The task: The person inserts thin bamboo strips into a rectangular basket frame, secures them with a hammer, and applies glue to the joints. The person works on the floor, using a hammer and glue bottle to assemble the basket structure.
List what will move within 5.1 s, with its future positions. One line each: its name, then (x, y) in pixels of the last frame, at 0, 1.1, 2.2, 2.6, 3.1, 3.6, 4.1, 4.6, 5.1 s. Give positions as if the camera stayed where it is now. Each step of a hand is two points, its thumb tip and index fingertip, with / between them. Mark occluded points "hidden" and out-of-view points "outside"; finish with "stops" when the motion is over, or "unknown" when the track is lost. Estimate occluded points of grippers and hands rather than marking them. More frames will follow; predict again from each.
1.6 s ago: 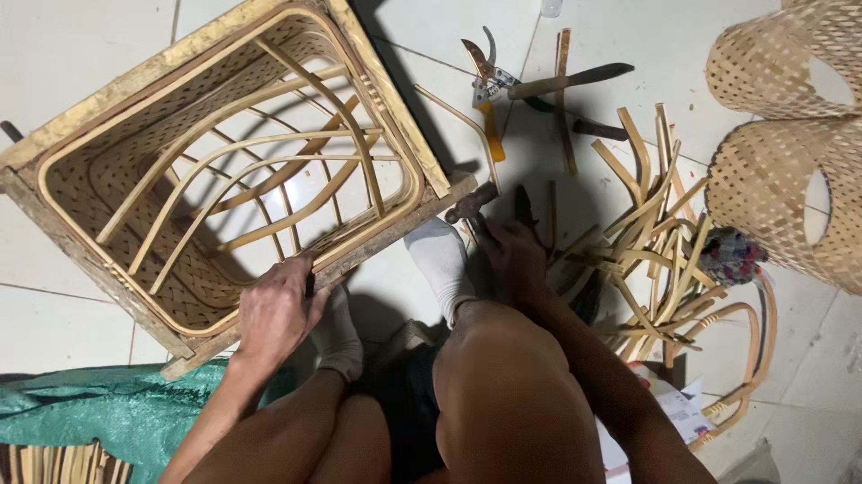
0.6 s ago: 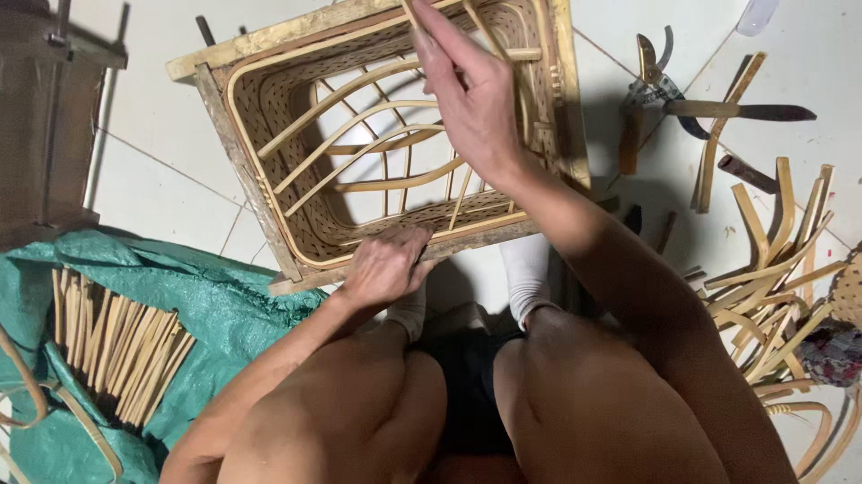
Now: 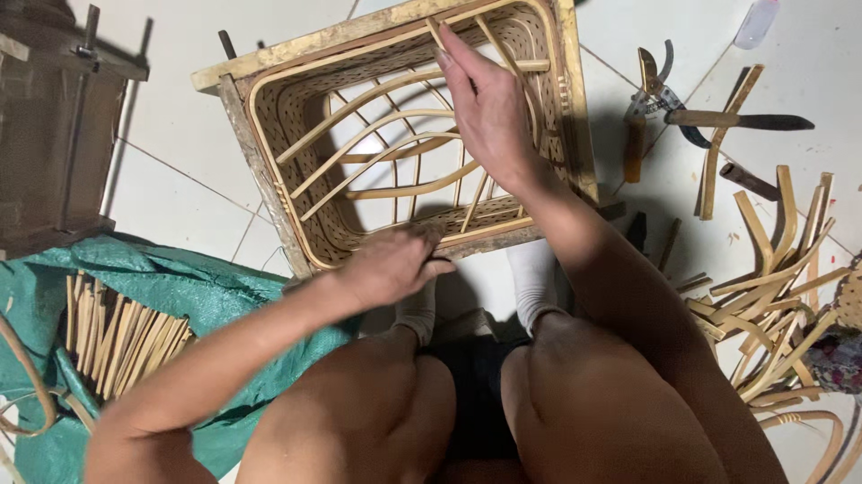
rectangular woven basket in wooden frame: (401, 134) (454, 124) (429, 135) (429, 131) (427, 118) (426, 123) (449, 104) (440, 105) (415, 111)
thin bamboo strip: (471, 114) (487, 91) stops
left hand: (433, 253)/(438, 242) (430, 222)/(429, 188) (438, 261)/(426, 236) (435, 258)/(428, 234) (436, 231)/(424, 216) (378, 52)/(420, 6) (414, 240)/(399, 195) (429, 249)/(405, 217) (431, 254)/(410, 213)
right hand: (446, 61)/(447, 30) (764, 121)/(762, 115) (856, 137)/(831, 137) (446, 64)/(444, 21) (437, 73)/(431, 38) (444, 77)/(437, 47) (755, 219)/(768, 199) (830, 252)/(826, 252) (681, 262)/(687, 270)

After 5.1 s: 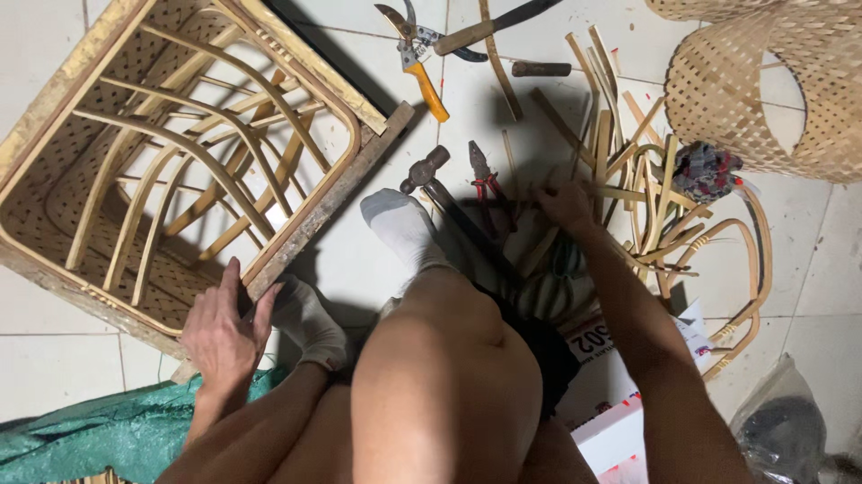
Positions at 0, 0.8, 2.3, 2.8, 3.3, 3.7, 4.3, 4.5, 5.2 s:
rectangular woven basket in wooden frame: (175, 168) (185, 155) (215, 173) (172, 148) (183, 130) (139, 112) (161, 134) (156, 145) (172, 131)
thin bamboo strip: hidden (547, 195) (89, 164) (122, 152) (162, 150) (109, 137) stops
thin bamboo strip: hidden hidden hidden hidden hidden hidden (558, 71) (480, 90) (182, 161)
left hand: (276, 289)/(229, 261) (273, 283)/(230, 263) (260, 288)/(234, 274) (28, 156)/outside (37, 119)/(24, 67) (119, 241)/(101, 230) (207, 293)/(163, 278) (203, 293)/(161, 282) (197, 305)/(157, 277)
right hand: (536, 184)/(549, 189) (558, 196)/(561, 186) (23, 135)/outside (72, 125)/(57, 107) (87, 113)/(86, 104) (477, 22)/(482, 16) (456, 33)/(465, 13) (295, 41)/(290, 7) (2, 128)/outside

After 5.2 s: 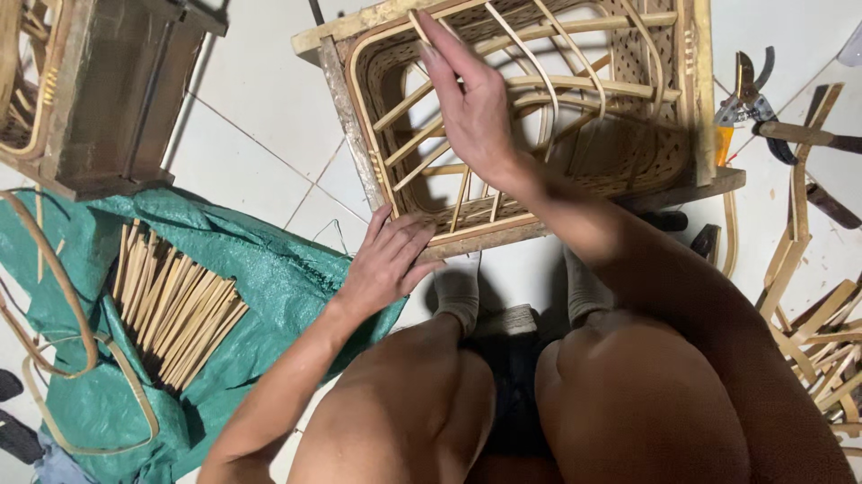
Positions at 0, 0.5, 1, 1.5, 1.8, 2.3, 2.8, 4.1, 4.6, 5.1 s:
rectangular woven basket in wooden frame: (519, 114) (538, 109) (504, 114) (468, 133) (461, 130) (462, 128) (466, 130) (411, 160) (429, 149) (423, 77)
hammer: (663, 223) (663, 223) (663, 223) (631, 254) (644, 253) (603, 262) (690, 238) (267, 64) outside outside
thin bamboo strip: (461, 114) (476, 124) (415, 125) stops
left hand: (433, 266)/(429, 230) (411, 58)/(434, 16) (372, 115)/(372, 68) (407, 278)/(432, 244) (394, 271)/(435, 242) (397, 277)/(430, 245) (392, 271)/(381, 237) (342, 239)/(276, 196) (346, 229)/(294, 185) (282, 100)/(193, 64)
right hand: (432, 54)/(425, 16) (441, 73)/(437, 45) (456, 141)/(462, 93) (620, 276)/(646, 269) (632, 264)/(650, 265) (607, 280)/(613, 252) (682, 265)/(685, 251) (284, 91)/(282, 78) (372, 12)/(381, 16) outside

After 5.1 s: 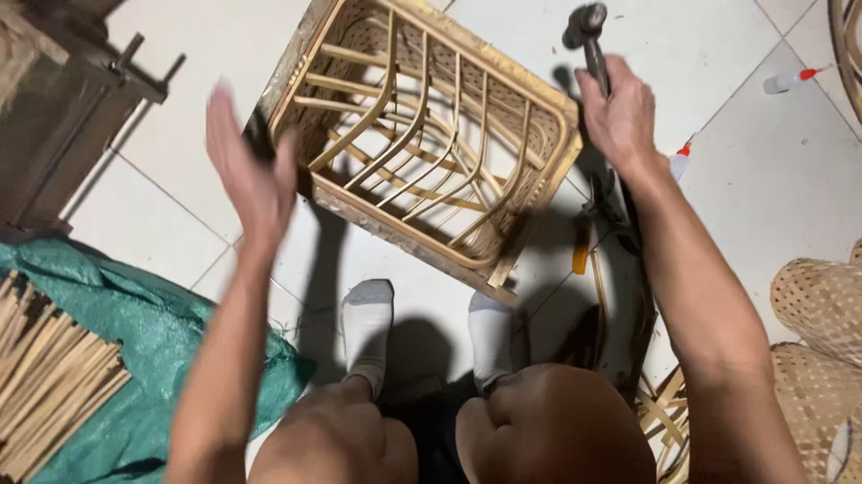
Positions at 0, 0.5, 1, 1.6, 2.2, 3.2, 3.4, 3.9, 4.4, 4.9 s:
rectangular woven basket in wooden frame: (424, 141) (420, 125) (434, 142) (446, 165) (432, 158) (400, 119) (398, 116) (427, 136) (424, 149) (435, 138)
hammer: (593, 54) (588, 166) (577, 141) (585, 251) (563, 255) hidden hidden (353, 267) (521, 288) (581, 286)
left hand: (292, 145)/(227, 105) (345, 147)/(315, 107) (336, 161)/(318, 135) (338, 166)/(323, 144) (338, 173)/(328, 149) (344, 208)/(331, 187) (344, 207)/(328, 187) (302, 222)/(332, 213) (379, 278)/(399, 248) (364, 273)/(410, 247)
right hand: (584, 75)/(590, 83) (571, 180)/(581, 189) (571, 154)/(559, 147) (568, 259)/(573, 244) (558, 250)/(560, 228) outside/(358, 15) outside/(352, 7) (387, 275)/(376, 240) (519, 307)/(520, 282) (560, 303)/(563, 288)

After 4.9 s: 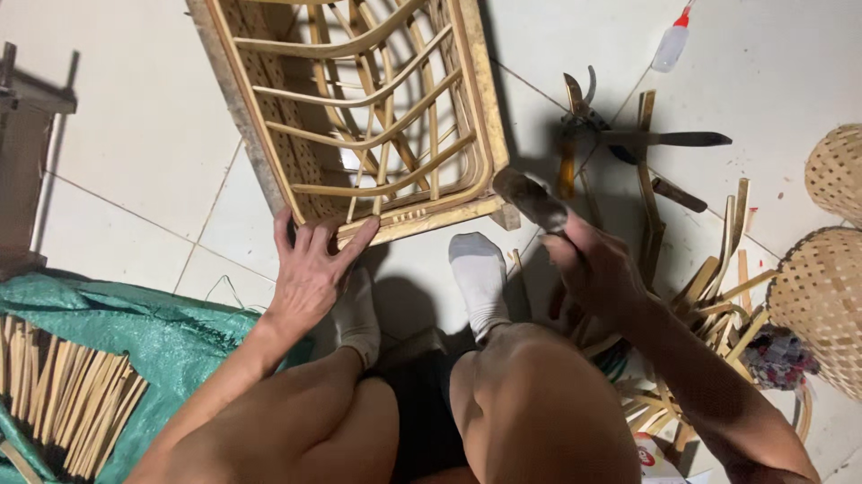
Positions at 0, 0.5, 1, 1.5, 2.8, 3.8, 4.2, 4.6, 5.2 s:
rectangular woven basket in wooden frame: (357, 94) (356, 83) (361, 64) (362, 76) (355, 79) (318, 56) (297, 55) stops
hammer: (550, 218) (539, 188) (543, 207) (531, 247) (533, 260) stops
glue bottle with red cap: (672, 43) (672, 43) (672, 43) (672, 43) (699, 35) outside outside outside outside
left hand: (334, 258)/(372, 220) (333, 254)/(371, 216) (358, 246)/(341, 202) (346, 257)/(319, 223) (280, 234)/(213, 192) (292, 212)/(222, 183) (288, 213)/(222, 183) (290, 212)/(226, 182) (294, 213)/(228, 182)
right hand: (542, 240)/(542, 224) (533, 211)/(538, 190) (541, 231)/(545, 202) (528, 265)/(540, 250) (714, 42)/(693, 24) outside outside outside outside

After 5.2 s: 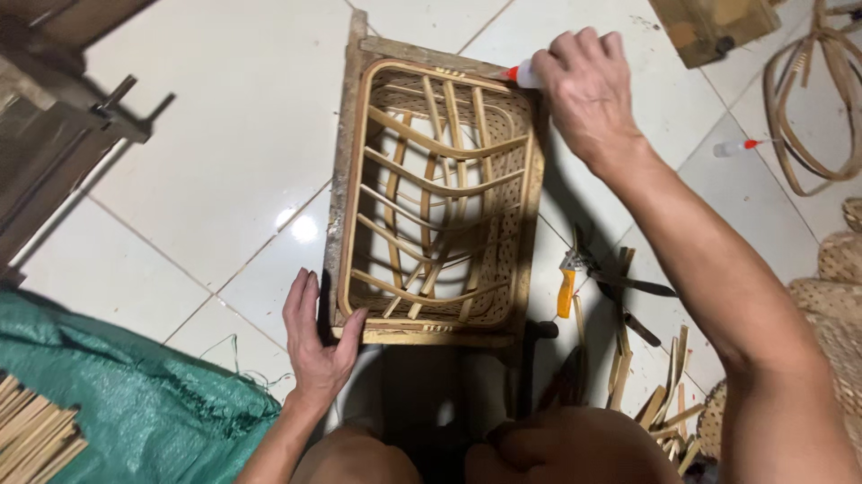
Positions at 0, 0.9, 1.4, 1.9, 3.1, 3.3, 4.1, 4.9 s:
rectangular woven basket in wooden frame: (434, 199) (540, 294) (678, 427) (700, 482) hidden hidden (443, 268) (446, 258)
glue bottle with red cap: (529, 73) outside outside hidden hidden hidden hidden hidden
glue bottle with red cap: (733, 148) hidden hidden hidden (699, 223) (716, 226) (497, 153) (477, 121)
left hand: (359, 313)/(311, 279) (573, 373)/(599, 340) (710, 427)/(733, 393) (714, 461)/(729, 451) unknown
right hand: (556, 70)/(545, 64) outside outside outside (685, 211)/(694, 219) (702, 211)/(703, 218) (507, 179)/(520, 148) (486, 143)/(491, 112)

